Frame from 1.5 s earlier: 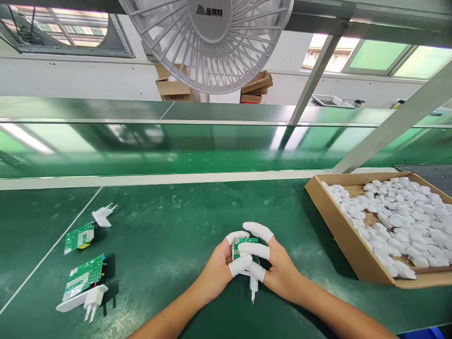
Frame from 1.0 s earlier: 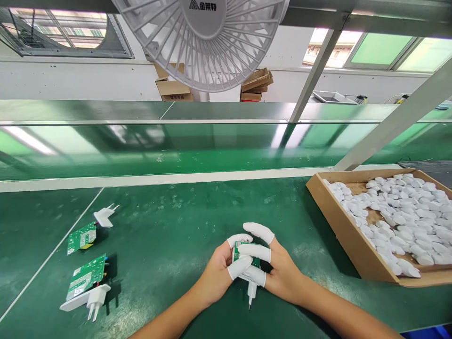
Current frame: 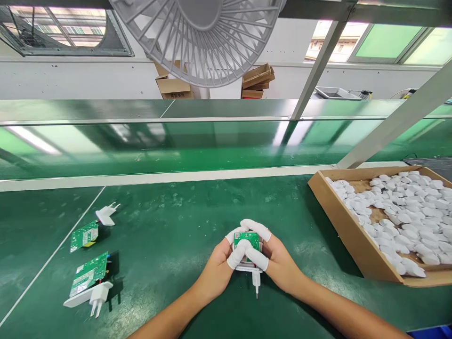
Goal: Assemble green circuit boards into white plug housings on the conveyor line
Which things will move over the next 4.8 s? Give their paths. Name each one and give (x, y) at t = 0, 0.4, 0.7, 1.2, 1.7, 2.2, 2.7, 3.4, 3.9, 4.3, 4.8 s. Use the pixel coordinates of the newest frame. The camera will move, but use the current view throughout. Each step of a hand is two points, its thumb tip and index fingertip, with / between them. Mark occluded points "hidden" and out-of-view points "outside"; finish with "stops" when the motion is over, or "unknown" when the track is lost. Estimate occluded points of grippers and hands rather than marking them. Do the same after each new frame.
green circuit board with white plug: (247, 252) (249, 253) (250, 253) (247, 257) (244, 259) (245, 263) (245, 260) (250, 270) stops
left hand: (246, 245)/(252, 229) (249, 249)/(251, 229) (251, 251)/(252, 231) (251, 254)/(248, 243) (251, 259)/(251, 243) (256, 269)/(254, 249) (251, 257)/(253, 245) (251, 262)/(260, 259) (251, 265)/(260, 261) (256, 266)/(264, 264) (255, 265)/(263, 269)
right hand: (248, 249)/(243, 223) (248, 249)/(240, 227) (251, 250)/(239, 236) (250, 264)/(241, 232) (245, 274)/(239, 230) (246, 273)/(236, 234) (246, 267)/(238, 235) (245, 280)/(236, 240) (249, 276)/(236, 245) (244, 277)/(238, 242) (245, 278)/(237, 245)

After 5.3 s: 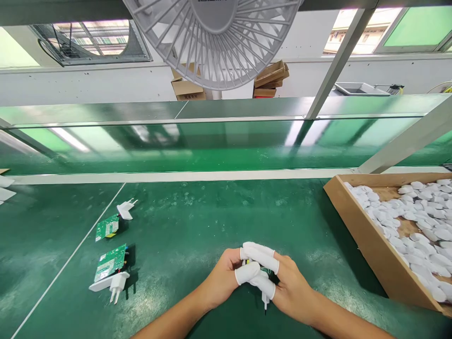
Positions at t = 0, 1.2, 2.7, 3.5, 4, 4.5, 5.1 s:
green circuit board with white plug: (259, 274) (258, 272) (260, 271) (256, 276) (257, 277) (257, 272) (254, 258)
left hand: (263, 267)/(270, 273) (267, 276)/(272, 262) (262, 269)/(271, 256) (269, 287)/(267, 259) (267, 293)/(267, 263) (267, 284)/(265, 257) (256, 254)/(259, 239)
right hand: (253, 278)/(242, 249) (258, 277)/(245, 244) (261, 262)/(244, 248) (259, 264)/(244, 242) (260, 263)/(245, 244) (261, 255)/(248, 239) (255, 270)/(250, 229)

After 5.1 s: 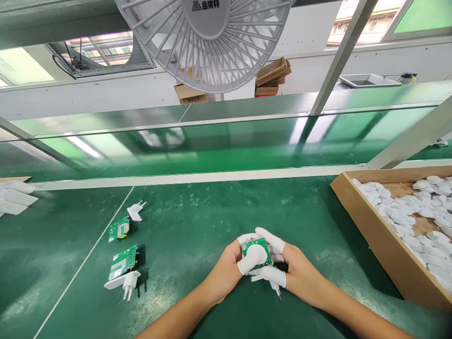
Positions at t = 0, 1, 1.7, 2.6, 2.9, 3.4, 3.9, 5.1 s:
left hand: (261, 253)/(264, 239) (263, 254)/(266, 240) (266, 260)/(265, 243) (264, 262)/(268, 236) (264, 264)/(267, 239) (267, 275)/(266, 238) (265, 265)/(263, 235) (259, 255)/(260, 232)
right hand: (260, 270)/(255, 228) (260, 266)/(251, 232) (264, 253)/(251, 236) (268, 248)/(254, 244) (267, 250)/(254, 246) (267, 252)/(255, 246) (266, 251)/(255, 245) (260, 270)/(252, 241)

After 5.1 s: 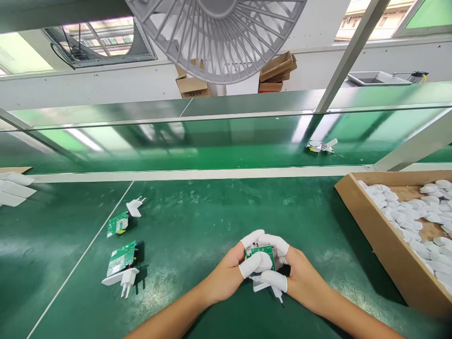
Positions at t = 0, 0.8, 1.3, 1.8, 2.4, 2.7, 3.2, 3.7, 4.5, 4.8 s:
green circuit board with white plug: (263, 265) (268, 275) (267, 277) (267, 278) (266, 279) (267, 280) (264, 276) stops
left hand: (261, 256)/(262, 232) (263, 260)/(265, 235) (265, 272)/(268, 239) (266, 270)/(264, 235) (266, 263)/(265, 234) (267, 264)/(267, 234) (265, 265)/(264, 236) (264, 260)/(264, 233) (271, 279)/(267, 237) (271, 280)/(266, 237)
right hand: (261, 272)/(254, 241) (261, 279)/(250, 254) (258, 281)/(248, 264) (259, 278)/(248, 264) (263, 275)/(252, 274) (265, 270)/(251, 266) (261, 277)/(248, 258) (263, 276)/(249, 250) (272, 279)/(252, 251) (266, 279)/(248, 250)

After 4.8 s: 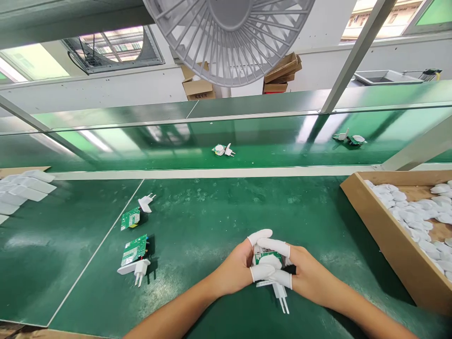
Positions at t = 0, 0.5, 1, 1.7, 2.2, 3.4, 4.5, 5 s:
green circuit board with white plug: (270, 268) (272, 270) (271, 266) (271, 266) (271, 266) (270, 262) (277, 259) (275, 262)
left hand: (276, 273)/(271, 234) (277, 284)/(272, 235) (273, 276)/(273, 233) (272, 270)/(272, 234) (271, 264)/(271, 232) (269, 253)/(269, 231) (274, 271)/(273, 233) (272, 270)/(268, 227)
right hand: (272, 273)/(254, 245) (276, 270)/(260, 245) (274, 270)/(258, 248) (272, 272)/(259, 252) (272, 266)/(262, 259) (270, 268)/(257, 244) (272, 262)/(258, 253) (272, 271)/(259, 248)

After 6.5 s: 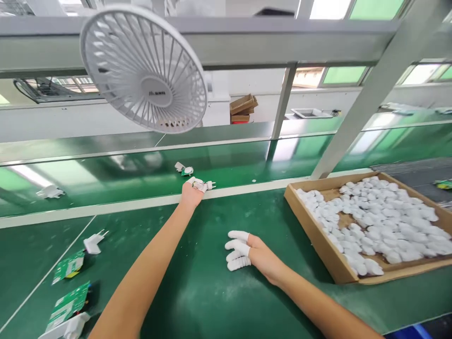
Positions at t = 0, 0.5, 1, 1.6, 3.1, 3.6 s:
green circuit board with white plug: (201, 186) (183, 186) (151, 186) stops
left hand: (193, 173)/(197, 172) (211, 166)/(215, 165) (217, 234)/(227, 230) (217, 234)/(228, 226) stops
right hand: (230, 243)/(228, 236) (228, 249)/(221, 241) (253, 226)/(245, 216) (337, 196)/(340, 193) (337, 202)/(341, 197) (341, 201)/(345, 197)

